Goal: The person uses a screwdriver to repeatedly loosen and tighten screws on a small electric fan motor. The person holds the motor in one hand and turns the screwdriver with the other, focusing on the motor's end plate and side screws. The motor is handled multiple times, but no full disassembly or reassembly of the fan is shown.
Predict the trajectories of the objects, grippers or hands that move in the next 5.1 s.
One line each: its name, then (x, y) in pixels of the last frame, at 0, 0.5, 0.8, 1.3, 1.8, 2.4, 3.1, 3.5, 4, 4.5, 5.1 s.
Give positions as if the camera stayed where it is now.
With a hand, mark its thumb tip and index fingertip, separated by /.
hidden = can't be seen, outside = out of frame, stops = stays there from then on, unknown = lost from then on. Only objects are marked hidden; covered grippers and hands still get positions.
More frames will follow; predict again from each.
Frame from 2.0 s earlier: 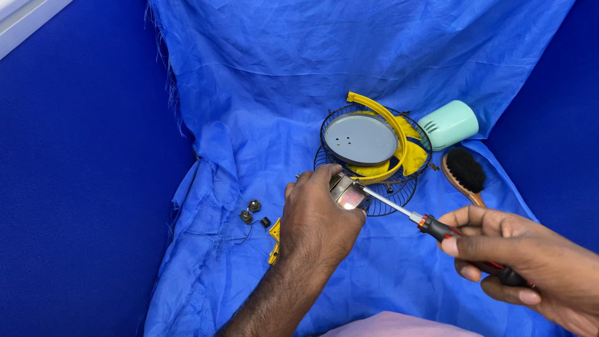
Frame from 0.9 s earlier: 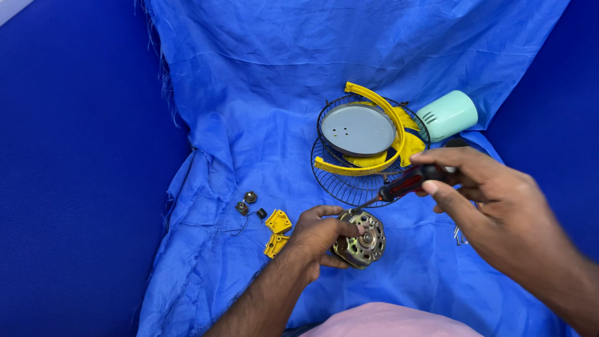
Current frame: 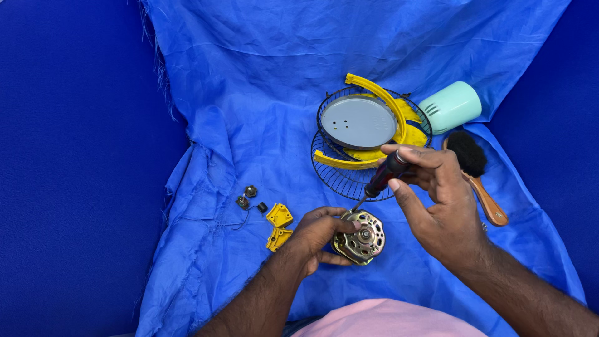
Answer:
right hand: (391, 188)/(404, 157) (381, 186)/(397, 156) (379, 192)/(393, 160) (377, 184)/(395, 155) (383, 181)/(402, 157) (389, 185)/(403, 158) (381, 184)/(399, 159) (380, 185)/(400, 156) (378, 196)/(391, 168) (377, 189)/(406, 160) (383, 194)/(401, 164)

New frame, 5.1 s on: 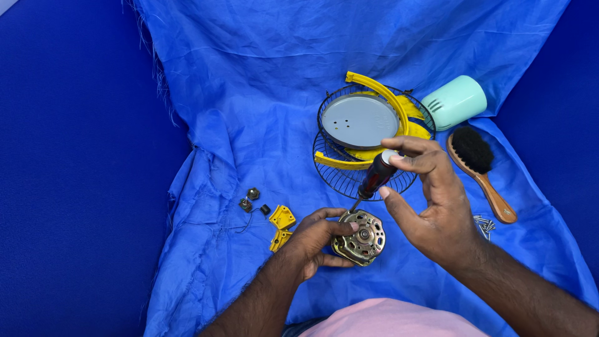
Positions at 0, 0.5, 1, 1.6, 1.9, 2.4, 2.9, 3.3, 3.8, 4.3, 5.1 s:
metal fan motor: (358, 237) (359, 237) (357, 235) (357, 238) (357, 236) (360, 240) (359, 238) (358, 236) (362, 236) (357, 221) (337, 157)
black and red screwdriver: (375, 177) (377, 180) (373, 187) (382, 184) (377, 189) (378, 183) (375, 185) (381, 182) (384, 186) (433, 184) (433, 208)
left hand: (356, 227)/(348, 215) (355, 227)/(348, 215) (354, 225)/(349, 215) (353, 227)/(347, 216) (353, 224)/(349, 216) (358, 229)/(352, 216) (357, 226)/(350, 215) (355, 225)/(349, 214) (360, 224)/(353, 214) (372, 222)/(348, 191) (352, 181)/(319, 134)
right hand: (381, 196)/(398, 166) (388, 196)/(396, 168) (387, 202)/(389, 170) (381, 197)/(403, 161) (376, 200)/(400, 170) (385, 197)/(405, 169) (380, 203)/(402, 176) (384, 199)/(404, 168) (388, 204)/(403, 174) (466, 187)/(521, 163) (459, 228)/(456, 234)

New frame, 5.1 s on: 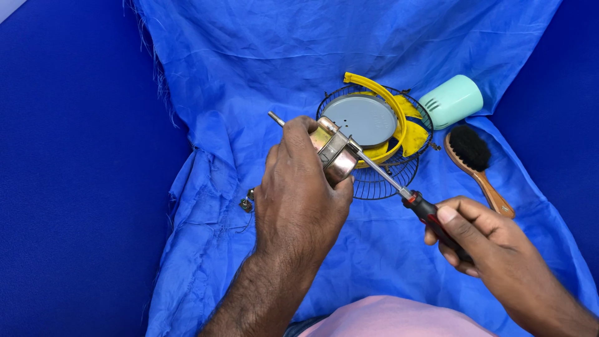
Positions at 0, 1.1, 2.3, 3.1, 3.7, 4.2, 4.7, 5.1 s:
metal fan motor: (328, 152) (326, 151) (323, 156) (321, 157) (321, 159) (320, 159) (319, 160) (315, 159)
black and red screwdriver: (418, 204) (419, 199) (416, 201) (420, 194) (418, 199) (414, 201) (417, 197) (420, 188)
left hand: (343, 175)/(311, 130) (333, 169)/(323, 121) (339, 181)/(320, 126) (340, 184)/(319, 130) (341, 185)/(320, 131) (338, 186)/(319, 133) (340, 182)/(317, 129) (337, 185)/(295, 130)
right hand: (443, 221)/(440, 228) (433, 233)/(441, 222) (443, 206)/(429, 221) (438, 211)/(445, 221) (439, 209)/(432, 219) (434, 210)/(435, 222) (433, 219)/(429, 208) (446, 210)/(442, 197)

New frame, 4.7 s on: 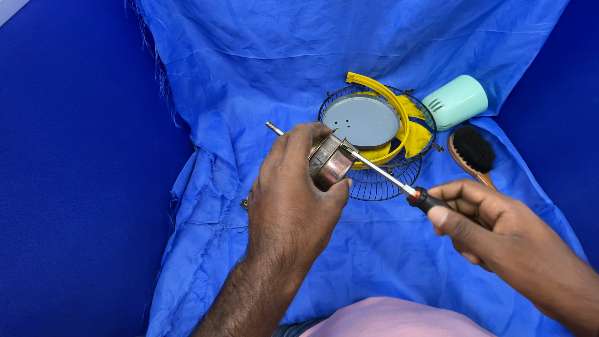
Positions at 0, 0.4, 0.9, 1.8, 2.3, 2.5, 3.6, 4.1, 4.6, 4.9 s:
metal fan motor: (325, 159) (320, 158) (322, 168) (375, 212) (359, 241) (354, 243) (350, 244) stops
black and red screwdriver: (423, 199) (426, 190) (429, 183) (448, 119) (389, 182) (385, 186) (366, 185) (367, 188) (366, 195) (357, 197)
left hand: (346, 182)/(323, 128) (342, 185)/(301, 129) (345, 187)/(304, 145) (375, 191)/(349, 188) (359, 226)/(343, 223) (353, 230)/(338, 227) (348, 231)/(336, 229) stops
right hand: (439, 221)/(435, 210) (453, 213)/(448, 199) (465, 199)/(473, 168) (484, 121)/(515, 68) (391, 193)/(424, 156) (395, 199)/(422, 171) (374, 198)/(389, 171) (374, 201)/(387, 175) (365, 206)/(380, 174) (361, 213)/(371, 185)

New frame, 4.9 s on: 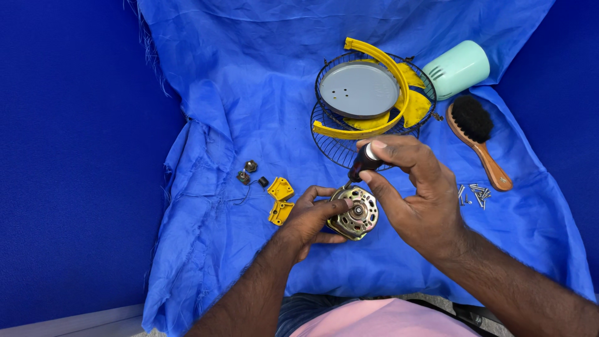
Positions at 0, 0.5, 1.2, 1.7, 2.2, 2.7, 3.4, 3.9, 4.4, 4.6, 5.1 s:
metal fan motor: (352, 213) (351, 214) (352, 215) (353, 215) (352, 211) (352, 212) (351, 210) (350, 211) (352, 212) (354, 212) (344, 196)
black and red screwdriver: (361, 166) (365, 168) (373, 164) (378, 164) (379, 166) (380, 158) (381, 154) (379, 156) (389, 170) (394, 173) (418, 183)
left hand: (349, 202)/(339, 196) (349, 203)/(339, 197) (352, 207)/(341, 198) (353, 205)/(340, 198) (349, 200)/(340, 197) (349, 199)/(339, 197) (349, 198)/(337, 195) (349, 198)/(337, 195) (350, 200)/(338, 197) (354, 200)/(340, 195) (354, 196)/(329, 175)
right hand: (365, 183)/(377, 153) (357, 178)/(381, 149) (379, 171)/(408, 143) (374, 171)/(403, 144) (380, 172)/(401, 145) (386, 166)/(412, 140) (385, 164)/(419, 137) (381, 168)/(419, 136) (393, 193)/(391, 160) (399, 188)/(399, 160) (429, 196)/(444, 168)

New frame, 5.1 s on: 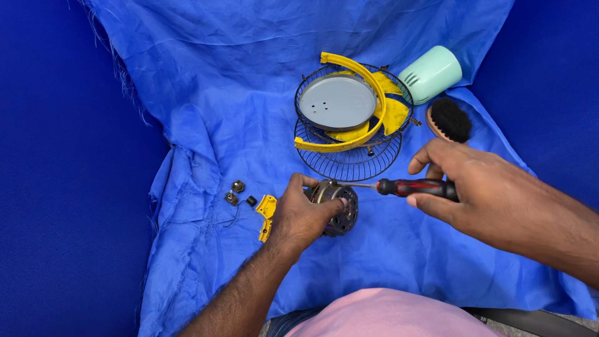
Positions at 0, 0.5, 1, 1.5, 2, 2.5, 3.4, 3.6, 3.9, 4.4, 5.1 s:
metal fan motor: (332, 208) (327, 214) (314, 211) (306, 204) (306, 199) stops
black and red screwdriver: (401, 188) (392, 192) (382, 198) (382, 199) (381, 209) (378, 209) (382, 203) (382, 203) (383, 204) (382, 207) (382, 201)
left hand: (342, 207)/(315, 188) (338, 213)/(311, 194) (325, 212)/(298, 192) (320, 215)/(296, 182) (320, 216)/(300, 182) (321, 214)/(300, 180) (321, 210)/(301, 174) (321, 211)/(302, 175) (321, 212)/(302, 176) stops
right hand: (412, 200)/(423, 170) (402, 200)/(410, 187) (391, 206)/(390, 194) (407, 211)/(407, 207) (395, 213)/(393, 215) (382, 232)/(384, 205) (392, 207)/(403, 219) (393, 230)/(396, 203) (396, 209)/(403, 218) (391, 218)/(389, 213) (396, 223)/(398, 206)

